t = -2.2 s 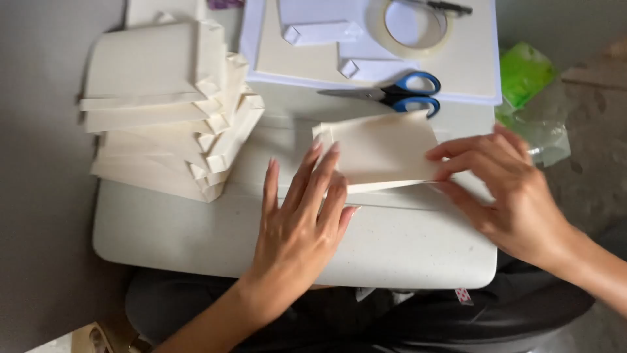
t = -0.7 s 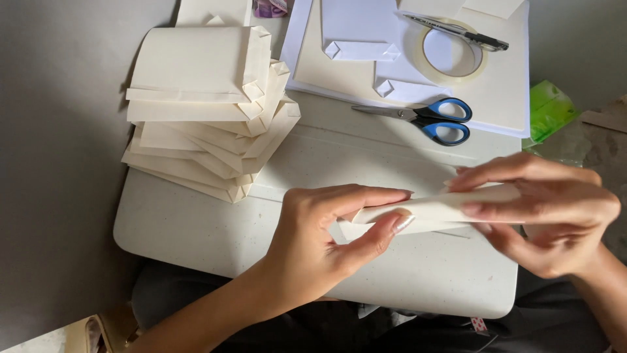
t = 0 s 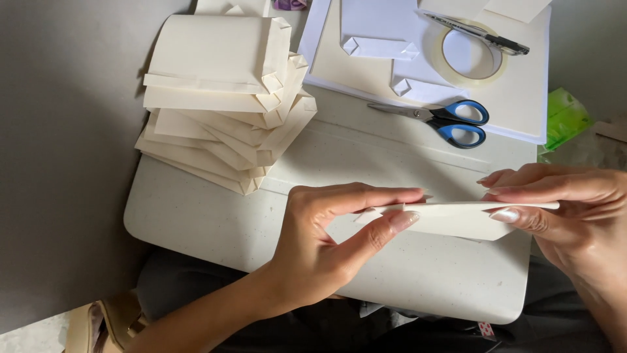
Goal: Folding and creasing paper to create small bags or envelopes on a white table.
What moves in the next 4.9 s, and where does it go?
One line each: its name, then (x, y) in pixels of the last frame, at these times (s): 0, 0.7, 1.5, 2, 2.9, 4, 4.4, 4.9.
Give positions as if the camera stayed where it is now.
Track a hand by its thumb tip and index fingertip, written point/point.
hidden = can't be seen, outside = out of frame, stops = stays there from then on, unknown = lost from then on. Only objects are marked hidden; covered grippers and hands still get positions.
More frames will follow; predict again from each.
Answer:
cream paper bag: (456, 216) (436, 226) (449, 184) (448, 237) (458, 221) (439, 218) (444, 246) (448, 250)
left hand: (409, 217)/(420, 196) (400, 191)/(411, 182) (381, 197)/(380, 124) (390, 204)/(397, 210) (415, 219)/(429, 205) (408, 211)/(406, 200) (423, 224)/(412, 229) (416, 216)/(409, 220)
right hand: (498, 215)/(501, 193) (477, 206)/(479, 179) (500, 197)/(498, 190) (487, 208)/(490, 185) (493, 243)/(499, 215) (499, 228)/(473, 208) (443, 253)/(438, 222) (463, 245)/(457, 219)

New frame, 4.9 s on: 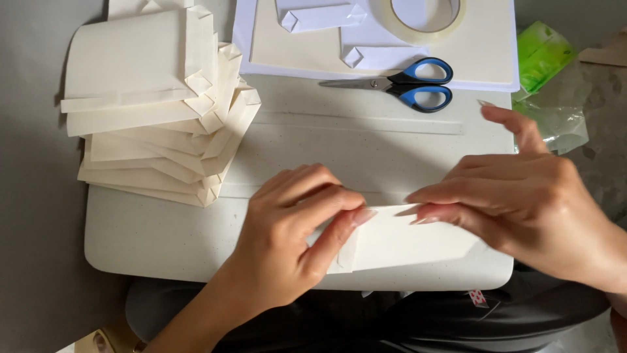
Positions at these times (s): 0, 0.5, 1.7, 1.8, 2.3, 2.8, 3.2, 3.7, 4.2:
cream paper bag: (407, 235) (398, 219) (400, 227) (399, 230) (394, 245) (400, 235) (408, 241) (407, 192) (387, 200)
left hand: (362, 208)/(358, 211) (344, 187)/(333, 204) (361, 187)/(356, 201) (364, 196)/(361, 204) (382, 210)/(387, 223) (383, 207)/(379, 210) (379, 208)/(378, 214) (361, 209)/(372, 189) (355, 208)/(336, 188)
right hand: (427, 225)/(417, 198) (450, 182)/(442, 184) (437, 170)/(420, 165) (429, 176)/(414, 168) (427, 206)/(405, 200) (443, 178)/(429, 170) (440, 212)/(434, 147) (473, 186)/(482, 128) (448, 199)/(475, 158)

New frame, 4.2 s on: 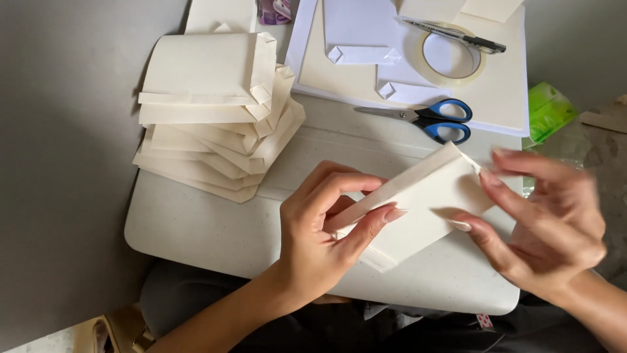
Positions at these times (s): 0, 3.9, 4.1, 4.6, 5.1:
cream paper bag: (416, 206) (455, 224) (442, 199) (436, 220) (443, 230)
left hand: (393, 206)/(379, 187) (393, 253)/(393, 223) (379, 230)/(381, 207) (389, 235)/(399, 230) (411, 255)/(420, 253)
right hand: (466, 214)/(493, 180) (535, 216)/(526, 194) (541, 231)/(548, 169) (490, 249)/(517, 208) (508, 251)/(508, 241)

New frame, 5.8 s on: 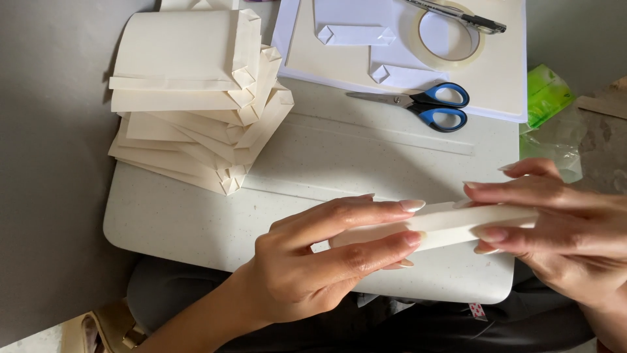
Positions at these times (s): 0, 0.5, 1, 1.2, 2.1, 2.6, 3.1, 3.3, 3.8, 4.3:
cream paper bag: (438, 226) (429, 228) (424, 225) (425, 222) (426, 218) (421, 201) (406, 155) (407, 159) (404, 200) (443, 194)
left hand: (404, 249)/(417, 241) (402, 257)/(414, 238) (410, 256)/(415, 232) (404, 249)/(404, 225) (397, 230)/(403, 224) (387, 225)/(377, 150) (319, 148)/(321, 105) (322, 148)/(329, 116) (310, 156)/(329, 111) (362, 201)/(367, 158)
right hand: (502, 241)/(490, 243) (486, 238)/(476, 229) (474, 244)/(464, 231) (483, 234)/(477, 215) (452, 229)/(450, 207) (484, 177)/(482, 158) (544, 179)/(536, 150) (525, 183)/(509, 163) (458, 240)/(495, 237) (525, 213)/(498, 188)

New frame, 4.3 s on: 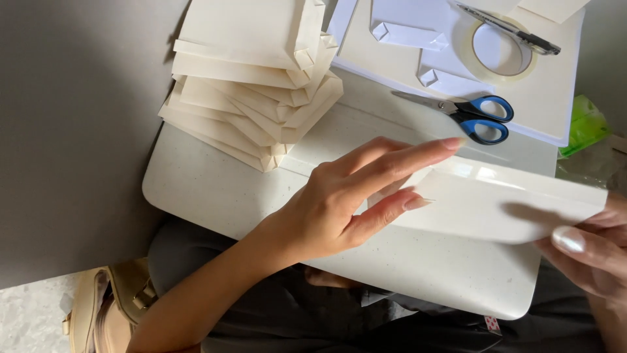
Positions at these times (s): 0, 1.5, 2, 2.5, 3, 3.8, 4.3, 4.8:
cream paper bag: (490, 201) (478, 208) (487, 194) (473, 183) (492, 197) (480, 232) (473, 219) (476, 223)
left hand: (417, 194)/(440, 149) (459, 249)/(472, 254) (464, 244)/(463, 219) (448, 228)/(462, 230) (454, 235)/(457, 235) (466, 248)/(483, 236) (456, 239)/(470, 215) (461, 241)/(471, 223)
right hand: (563, 233)/(538, 205) (541, 236)/(544, 200) (551, 249)/(562, 234) (523, 244)/(541, 191) (543, 255)/(551, 240) (524, 265)/(519, 227) (514, 246)/(503, 229) (499, 246)/(506, 227)

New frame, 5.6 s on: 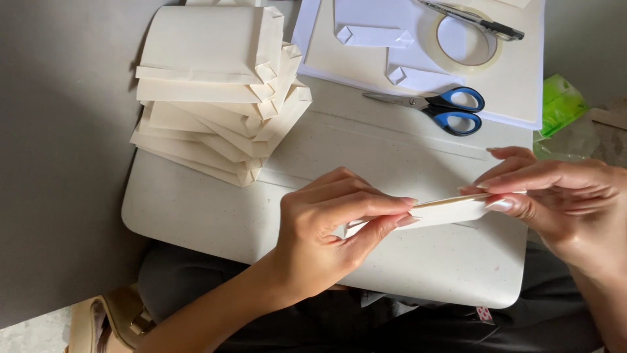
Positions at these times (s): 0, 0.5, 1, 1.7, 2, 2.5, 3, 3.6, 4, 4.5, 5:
cream paper bag: (433, 212) (434, 217) (423, 241) (481, 134) (587, 96) outside outside outside stops
flat cream paper bag: (211, 45) (211, 45) (211, 45) (211, 45) (211, 45) (211, 45) (211, 45) (211, 45) (211, 46) (233, 79) (384, 182)
left hand: (408, 212)/(410, 205) (402, 237)/(415, 206) (380, 223)/(392, 215) (383, 177)/(387, 155) (395, 193)/(394, 141) (401, 202)/(412, 175) (410, 220)/(428, 211) (336, 167)/(351, 149) (271, 112)/(240, 59) (272, 85)/(281, 79) (439, 226)/(436, 211)
right hand: (489, 203)/(487, 188) (525, 164)/(518, 149) (492, 165)/(480, 155) (475, 200)/(469, 142) (550, 128)/(550, 110) outside outside/(549, 2) outside (566, 55)/(562, 40) (549, 77)/(545, 61) (453, 244)/(450, 222)

